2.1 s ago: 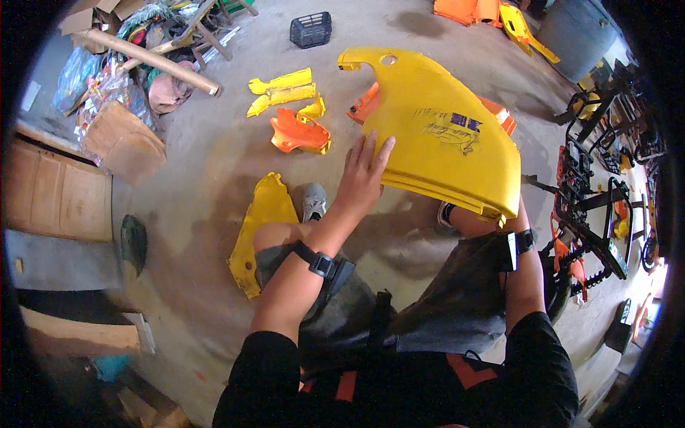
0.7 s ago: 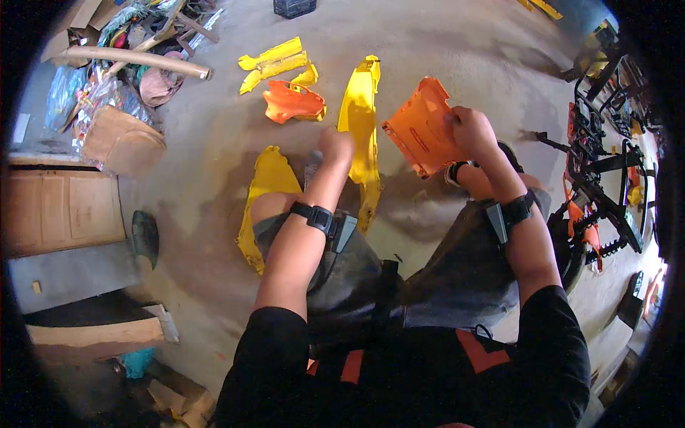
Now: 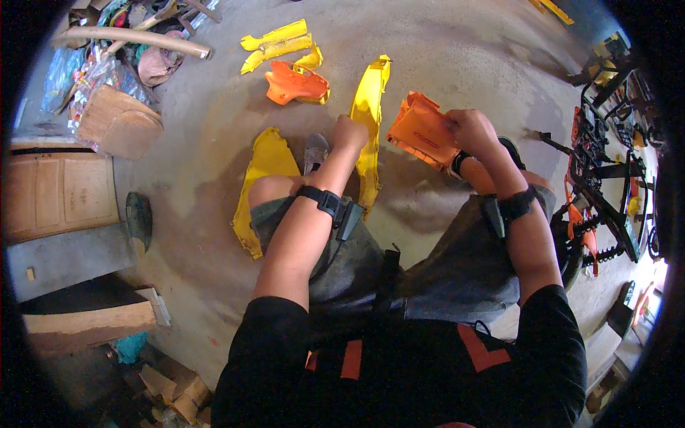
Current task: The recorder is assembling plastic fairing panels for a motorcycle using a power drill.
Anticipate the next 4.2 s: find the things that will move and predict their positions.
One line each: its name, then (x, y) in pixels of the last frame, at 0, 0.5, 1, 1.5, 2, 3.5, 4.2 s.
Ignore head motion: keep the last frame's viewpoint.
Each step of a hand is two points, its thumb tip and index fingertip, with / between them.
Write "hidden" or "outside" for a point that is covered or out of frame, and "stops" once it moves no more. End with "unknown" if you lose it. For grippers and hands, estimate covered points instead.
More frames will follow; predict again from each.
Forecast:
orange rectangular fairing panel: (425, 131) (425, 143) (421, 145) (417, 154) (403, 166) stops
left hand: (357, 125)/(349, 119) (359, 126)/(349, 121) (353, 129)/(346, 123) (357, 128)/(355, 126) (366, 126)/(358, 124) (369, 122)/(368, 125) (363, 123)/(365, 123)
right hand: (452, 126)/(447, 121) (448, 136)/(442, 132) (444, 139)/(436, 134) (443, 144)/(435, 142) (418, 156)/(416, 152) (421, 153)/(419, 149) (422, 157)/(422, 153)

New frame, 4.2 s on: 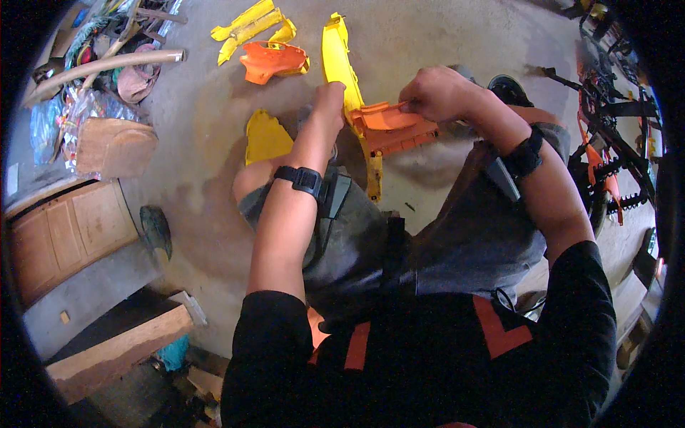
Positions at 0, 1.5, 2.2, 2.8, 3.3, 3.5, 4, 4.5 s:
large yellow side fairing panel: (342, 73) (341, 76) (349, 85) (340, 67) (356, 100) (357, 102) (356, 87) (353, 91)
orange rectangular fairing panel: (395, 126) (395, 125) (390, 133) (392, 126) (401, 135) stops
left hand: (343, 85)/(346, 85) (342, 89)/(348, 86) (344, 88)/(346, 85) (353, 84)/(353, 82) (357, 88)/(353, 88) (359, 93)/(356, 91) (355, 92)/(361, 90) (346, 89)/(351, 90)
right hand: (410, 110)/(411, 105) (403, 99)/(404, 96) (398, 114)/(394, 110) (401, 107)/(396, 102) stops

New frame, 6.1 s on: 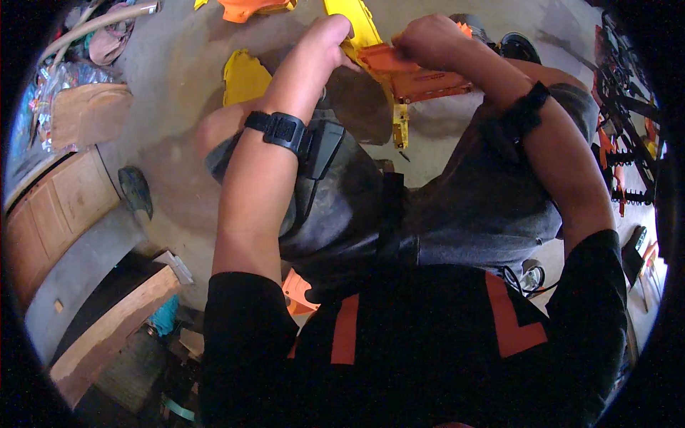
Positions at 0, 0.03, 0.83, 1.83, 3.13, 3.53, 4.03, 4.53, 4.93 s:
large yellow side fairing panel: (362, 34) (361, 33) (361, 23) (363, 13) (367, 3) (356, 8) (360, 10) (357, 11) (346, 10)
left hand: (349, 25)/(357, 22) (350, 25)/(358, 22) (352, 17)/(360, 17) outside/(363, 10) (339, 10)/(349, 19) (333, 13)/(339, 21) (341, 14)/(343, 16) (336, 20)/(337, 21) (328, 29)/(328, 23)
right hand: (407, 52)/(405, 47) (406, 50)/(405, 45) (407, 43)/(408, 37) (398, 33)/(411, 30) (394, 25)/(407, 27) (387, 34)/(400, 31) (389, 36)/(400, 31) (396, 45)/(399, 36) (393, 45)/(397, 38)

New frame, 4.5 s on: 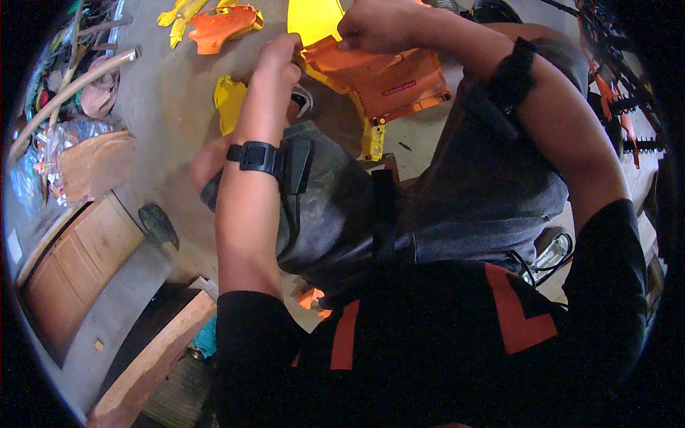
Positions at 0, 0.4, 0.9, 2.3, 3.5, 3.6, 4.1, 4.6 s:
large yellow side fairing panel: (316, 21) (305, 24) (289, 24) (253, 16) (276, 21) (269, 24) (266, 30) (272, 17)
orange rectangular fairing panel: (383, 75) (385, 74) (380, 68) (359, 16) (384, 29) (383, 25) (379, 27) (380, 31)
left hand: (298, 37)/(300, 36) (292, 47)/(292, 41) (293, 40)/(292, 30) (298, 51)/(292, 41) (341, 73)/(342, 62) (342, 73)/(341, 60) (341, 80)/(339, 63) (334, 76)/(332, 58)
right hand: (355, 49)/(360, 37) (353, 49)/(358, 40) (351, 41)/(355, 35) (370, 52)/(362, 49) (374, 77)/(362, 68) (378, 75)/(363, 66) (375, 78)/(359, 67) (374, 78)/(362, 73)

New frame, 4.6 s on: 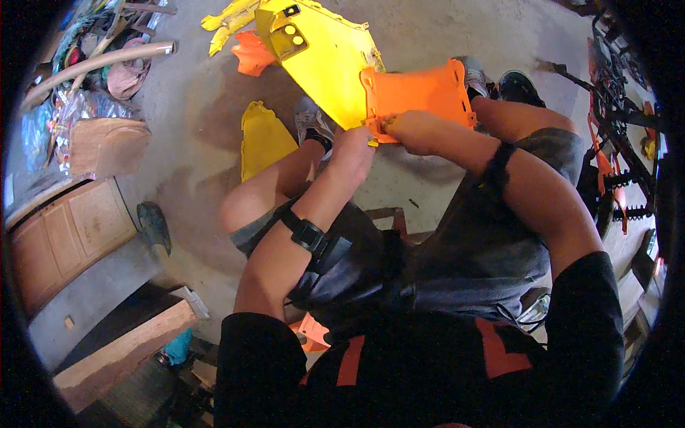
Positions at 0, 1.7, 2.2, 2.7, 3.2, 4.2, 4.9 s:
large yellow side fairing panel: (326, 62) (319, 71) (309, 25) (195, 8) outside outside outside
orange rectangular fairing panel: (417, 98) (419, 116) (403, 101) (379, 56) (411, 97) (246, 50) (232, 20)
left hand: (371, 133)/(371, 115) (365, 135)/(368, 133) (339, 107)/(333, 91) (247, 107)/(247, 79) (241, 116)/(257, 83) (225, 107)/(244, 85) (219, 106)/(248, 80)
right hand: (404, 141)/(394, 134) (389, 162)/(381, 152) (423, 47)/(429, 43) (537, 0)/(509, 2) outside outside outside

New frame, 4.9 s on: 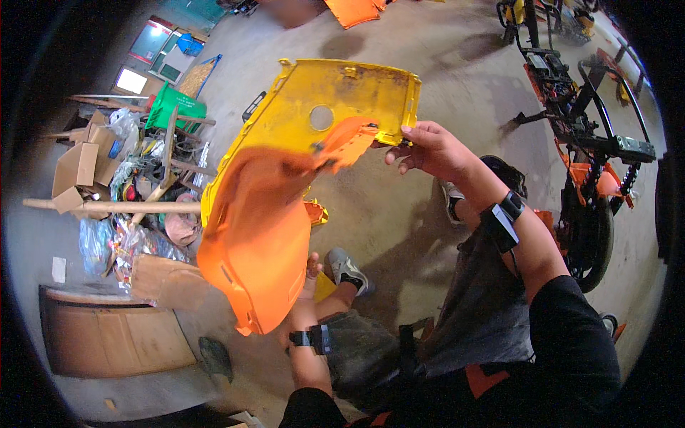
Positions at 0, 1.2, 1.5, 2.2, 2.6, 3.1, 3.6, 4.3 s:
large yellow side fairing panel: (294, 123) (262, 180) (260, 194) (253, 204) (278, 199) (353, 231) (359, 214) (396, 201)
orange rectangular fairing panel: (268, 219) (373, 231) (366, 227) (361, 227) (372, 224) (408, 253) (394, 254) (379, 250)
left hand: (270, 266)/(286, 248) (294, 270)/(285, 247) (296, 256)/(289, 239) (306, 258)/(301, 240) (324, 253)/(322, 240) (368, 273)/(370, 267) (363, 243)/(361, 238) (414, 235)/(398, 232)
right hand: (405, 126)/(381, 133) (405, 140)/(393, 152) (417, 145)/(406, 155) (408, 191)/(391, 159) (395, 195)/(386, 166) (412, 190)/(406, 164) (418, 198)/(423, 195) (427, 236)/(433, 236)

